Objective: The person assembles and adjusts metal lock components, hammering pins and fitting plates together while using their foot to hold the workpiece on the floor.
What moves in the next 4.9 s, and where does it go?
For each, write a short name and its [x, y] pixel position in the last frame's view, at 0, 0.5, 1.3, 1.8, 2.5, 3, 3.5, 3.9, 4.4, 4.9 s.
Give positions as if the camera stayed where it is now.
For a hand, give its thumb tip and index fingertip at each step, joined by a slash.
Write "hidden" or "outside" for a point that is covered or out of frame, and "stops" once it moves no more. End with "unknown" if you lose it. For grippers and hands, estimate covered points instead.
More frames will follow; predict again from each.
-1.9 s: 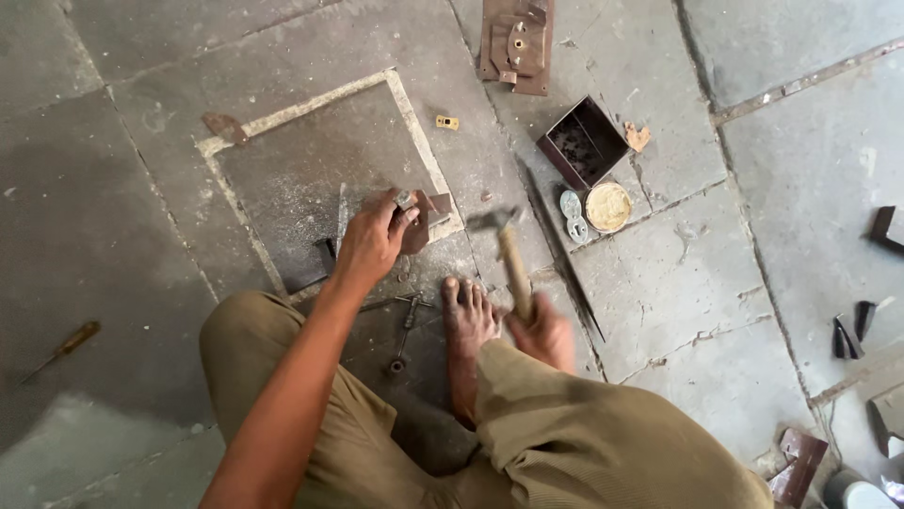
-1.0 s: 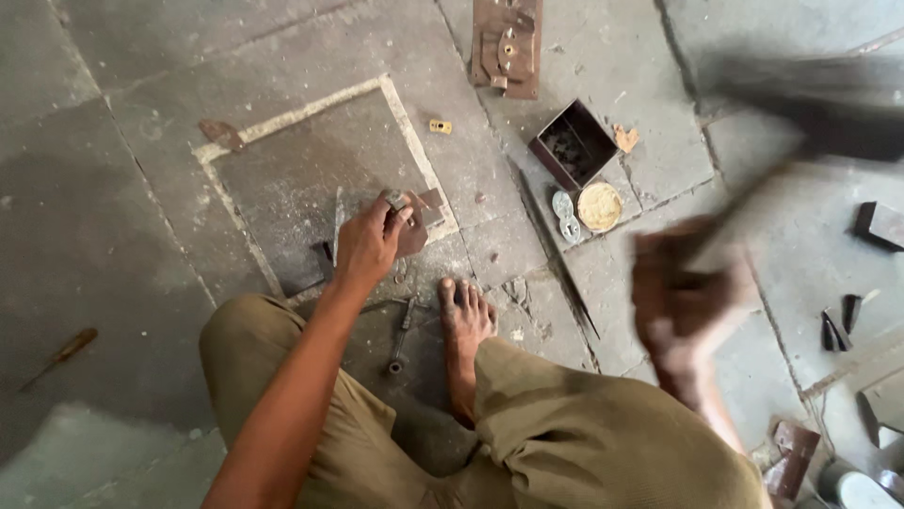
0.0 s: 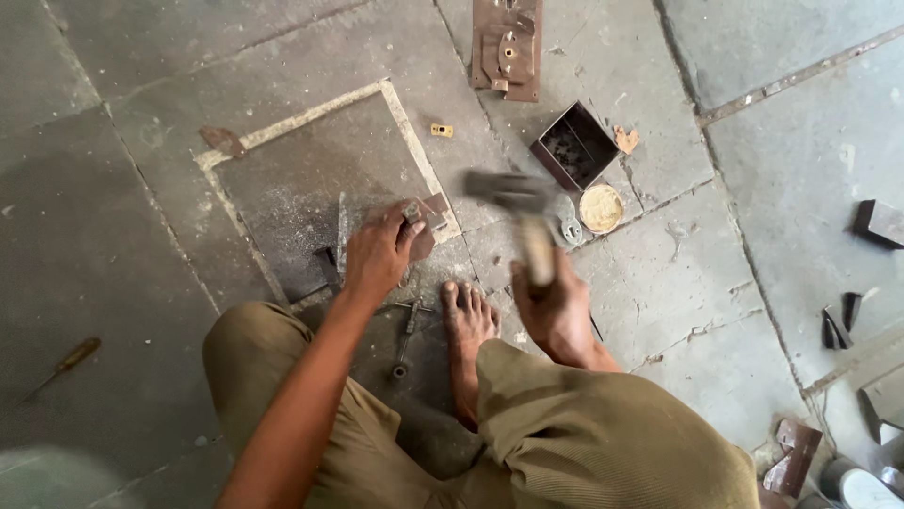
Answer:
ball-peen hammer with wooden handle: [531, 233] [466, 183] [782, 120] [517, 206] [503, 182] [471, 173] [430, 206] [419, 216] [421, 266] [447, 264]
small rounded rusty plate with slots: [422, 226] [418, 229] [422, 199] [422, 198] [412, 200] [398, 220] [335, 215] [335, 217] [339, 221] [339, 239]
slim steel punch: [411, 215] [387, 210] [401, 211] [412, 212] [382, 202] [416, 271] stops
left hand: [418, 222]/[408, 200] [408, 210]/[405, 199] [412, 223]/[405, 196] [420, 233]/[412, 206] [398, 213]/[396, 202] [349, 235]/[389, 250] [335, 216]/[327, 209] [331, 207]/[329, 213] [330, 207]/[329, 222] [318, 218]/[321, 237]
right hand: [516, 271]/[534, 264] [440, 238]/[454, 227] [662, 177]/[659, 171] [537, 277]/[559, 269] [495, 248]/[509, 233] [440, 232]/[446, 209] [454, 267]/[462, 212] [444, 271]/[440, 218] [455, 303]/[440, 265] [461, 294]/[462, 266]

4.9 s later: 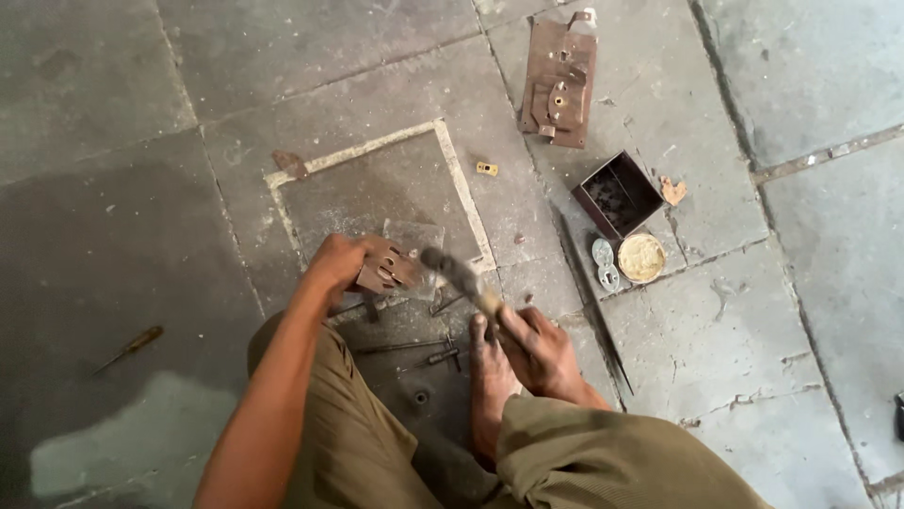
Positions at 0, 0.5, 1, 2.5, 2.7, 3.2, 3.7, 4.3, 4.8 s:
ball-peen hammer with wooden handle: [483, 300] [457, 309] [446, 287] [459, 261] [452, 266] [443, 265] [455, 274] [440, 273] [445, 292]
small rounded rusty plate with slots: [387, 267] [382, 263] [386, 271] [408, 255] [409, 262] [410, 261] [410, 257] stops
left hand: [371, 246]/[371, 264] [370, 246]/[369, 257] [375, 254]/[367, 261] [391, 262]/[377, 264] stops
right hand: [493, 331]/[496, 302] [484, 336]/[476, 308] [472, 325]/[461, 289] [470, 306]/[463, 271] [474, 313]/[465, 277] [465, 302]/[453, 265] [476, 310]/[465, 270] [469, 326]/[458, 293] [469, 326]/[457, 290]

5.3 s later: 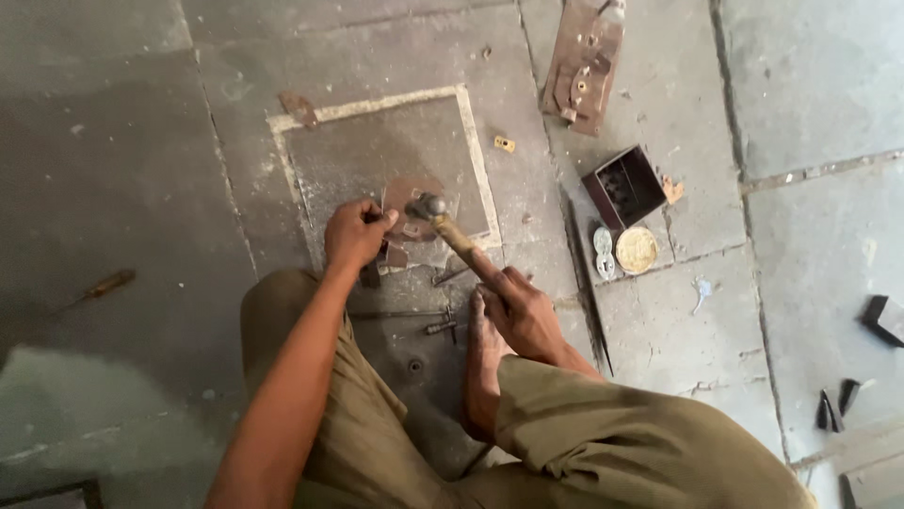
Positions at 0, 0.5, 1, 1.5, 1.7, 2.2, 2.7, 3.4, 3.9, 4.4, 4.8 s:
ball-peen hammer with wooden handle: [462, 246] [448, 256] [452, 258] [458, 258] [453, 261] [534, 226] [469, 245] [469, 247] [475, 238] [479, 265] [461, 251]
small rounded rusty plate with slots: [411, 212] [415, 218] [414, 210] [411, 209] [412, 213] [427, 224] [423, 228] [420, 230] [422, 223] [418, 226] [417, 230]
left hand: [395, 221]/[379, 229] [394, 215]/[380, 224] [394, 215]/[380, 224] [391, 210]/[377, 218] [394, 211]/[379, 217] [403, 242]/[402, 229] [392, 226]/[373, 224] [388, 231]/[369, 242] [388, 230]/[364, 248] stops
right hand: [485, 299]/[478, 261] [475, 299]/[465, 265] [478, 296]/[468, 259] [479, 300]/[473, 263] [477, 300]/[470, 264] [536, 283]/[551, 244] [485, 288]/[480, 247] [487, 291]/[482, 252] [486, 289]/[480, 253] [497, 302]/[495, 265] [480, 287]/[475, 250]

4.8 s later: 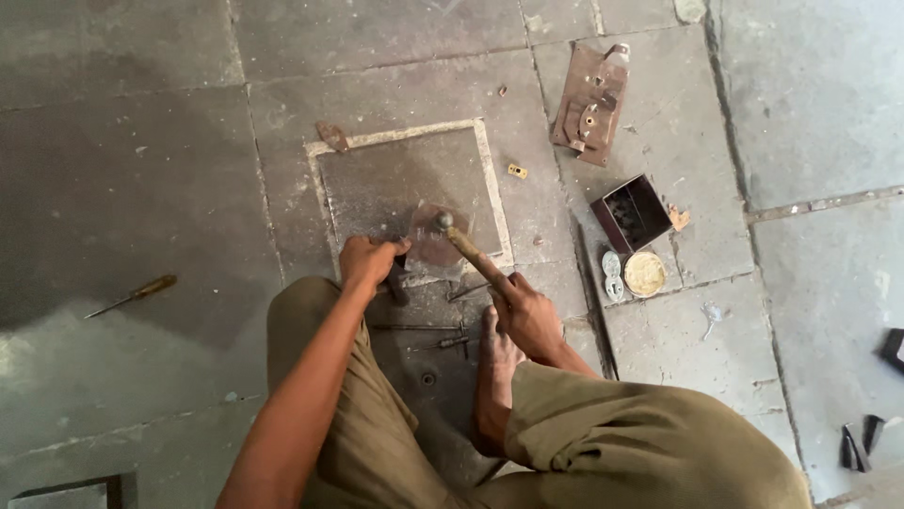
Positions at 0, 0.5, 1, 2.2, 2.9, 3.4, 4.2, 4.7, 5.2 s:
ball-peen hammer with wooden handle: [476, 257] [541, 276] [537, 256] [540, 284] [580, 304] [580, 304] [580, 304] [564, 294] [463, 232]
small rounded rusty plate with slots: [435, 238] [443, 226] [461, 231] [444, 244] [486, 225] [568, 202] stops
large rectangular metal lock plate: hidden hidden hidden [145, 202] [171, 222] [375, 182] [392, 182] [431, 210] [433, 216]
left hand: [408, 240]/[386, 258] [415, 255]/[427, 246] [442, 227]/[409, 210] [421, 236]/[402, 225] [158, 253]/[204, 220] [345, 226]/[343, 224] [387, 192]/[386, 192] [414, 208]/[409, 209] [416, 206]/[394, 201]
right hand: [494, 291]/[489, 255] [537, 318]/[556, 281] [537, 304]/[552, 266] [542, 324]/[554, 292] [511, 235]/[509, 234] [565, 246]/[561, 234] [576, 298]/[596, 282] [566, 311]/[570, 296] [484, 265]/[474, 238]

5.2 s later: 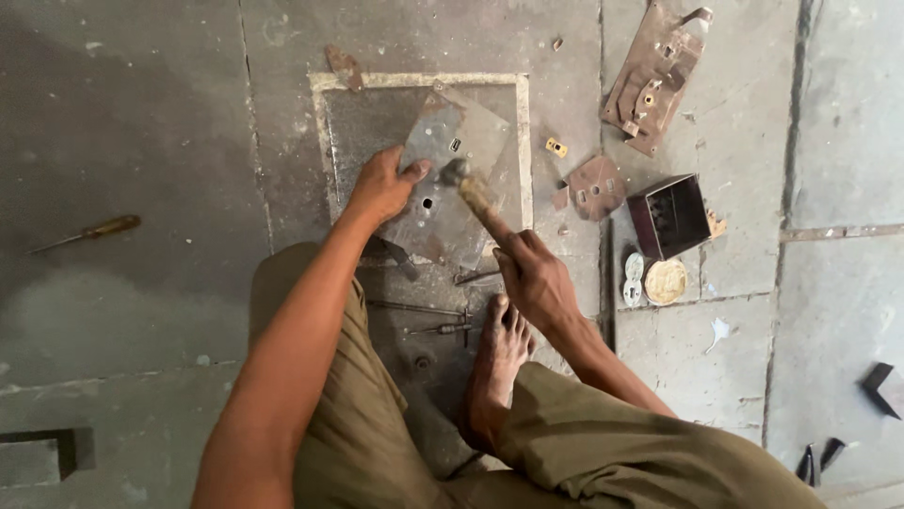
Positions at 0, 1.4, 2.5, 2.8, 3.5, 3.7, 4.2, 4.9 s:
ball-peen hammer with wooden handle: [486, 212] [514, 242] [587, 321] stops
large rectangular metal lock plate: [446, 177] [442, 164] [536, 250] [534, 243] [524, 244] [572, 251] [524, 274] [512, 262]
square steel anvil block: [464, 213] [464, 213] [464, 213] [464, 213] [464, 213] [464, 213] [448, 171] [409, 136]
small brass lock piece: [555, 147] [555, 147] [555, 147] [555, 147] [555, 147] [555, 147] [555, 147] [546, 176]
left hand: [428, 160]/[401, 147] [417, 140]/[402, 143] [511, 240]/[517, 253] [502, 234]/[504, 243] [554, 276]/[548, 268] [529, 251]/[498, 221] [484, 187]/[455, 126] [534, 183]/[535, 177]
right hand: [500, 250]/[495, 219] [517, 284]/[520, 249] [553, 296]/[566, 271] [534, 322]/[529, 304] [580, 262]/[553, 253] [604, 251]/[586, 240] [548, 255]/[551, 245] [603, 186]/[603, 161]

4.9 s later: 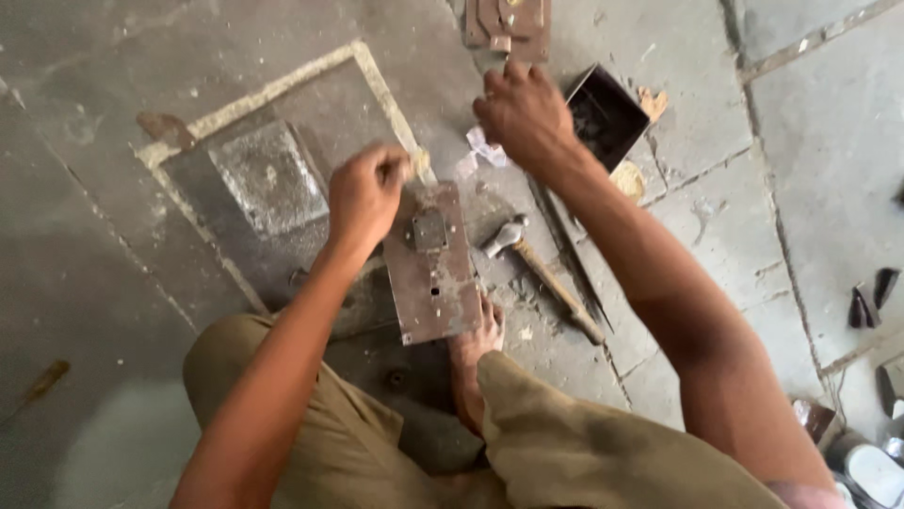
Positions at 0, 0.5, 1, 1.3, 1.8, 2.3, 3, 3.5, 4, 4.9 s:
ball-peen hammer with wooden handle: [540, 276] [540, 276] [540, 276] [540, 276] [540, 276] [540, 276] [540, 276] [526, 271] [502, 255] [325, 176]
small rounded rusty plate with slots: [490, 139] [500, 252] [499, 257] [518, 232] [517, 213] [517, 213] [517, 213] [517, 213] [517, 213] hidden
thick dark steel chisel: [301, 279] [301, 279] [301, 279] [301, 279] [301, 279] [316, 293] [218, 214] [262, 198] [266, 200] [266, 205]
large rectangular metal lock plate: [431, 263] [431, 263] [431, 263] [431, 263] [419, 274] [489, 238] [300, 199] [284, 207] stops
small brass lock piece: [418, 163] [433, 292] [431, 291] [428, 294] [430, 295] [399, 269] hidden hidden hidden hidden
left hand: [408, 175]/[407, 168] [424, 291]/[420, 282] [427, 279]/[425, 268] [404, 276]/[401, 266] [429, 301]/[416, 293] [326, 291]/[303, 299] [251, 223]/[236, 205] [279, 207]/[273, 195] [283, 209]/[279, 194] [277, 213]/[268, 196]
right hand: [493, 139]/[482, 112] [526, 245]/[528, 243] [523, 252]/[520, 256] [554, 228]/[539, 228] [463, 290]/[466, 282] [541, 260]/[546, 246] [362, 206]/[371, 198] [510, 271]/[534, 247] [488, 299]/[504, 263] [354, 235]/[322, 192]

